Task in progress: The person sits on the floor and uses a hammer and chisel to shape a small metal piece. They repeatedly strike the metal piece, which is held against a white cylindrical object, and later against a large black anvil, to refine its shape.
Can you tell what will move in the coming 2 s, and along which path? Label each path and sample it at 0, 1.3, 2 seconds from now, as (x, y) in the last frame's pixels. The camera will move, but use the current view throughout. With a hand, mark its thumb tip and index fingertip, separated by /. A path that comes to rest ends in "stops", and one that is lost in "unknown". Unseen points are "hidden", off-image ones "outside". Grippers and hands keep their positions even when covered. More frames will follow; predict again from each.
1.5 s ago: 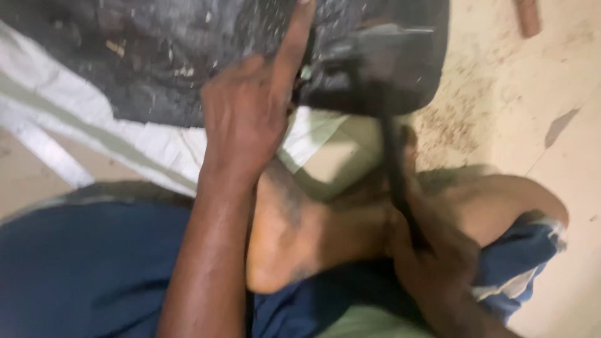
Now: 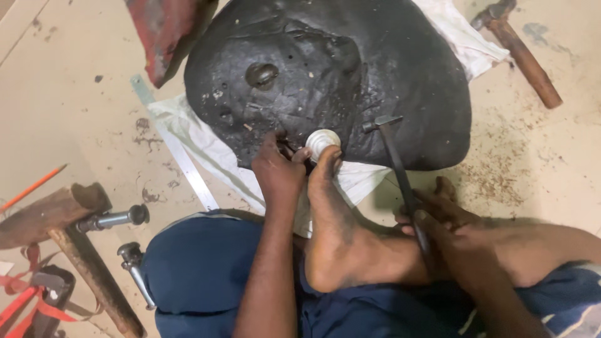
small hammer with thin black handle: (401, 178) (387, 147) (374, 136)
small metal chisel: (287, 150) (318, 129) (316, 131)
left hand: (307, 153)/(286, 137) (318, 122)/(298, 89) (313, 131)/(293, 98)
right hand: (420, 218)/(413, 198) (456, 211)/(434, 187) (470, 205)/(431, 162)

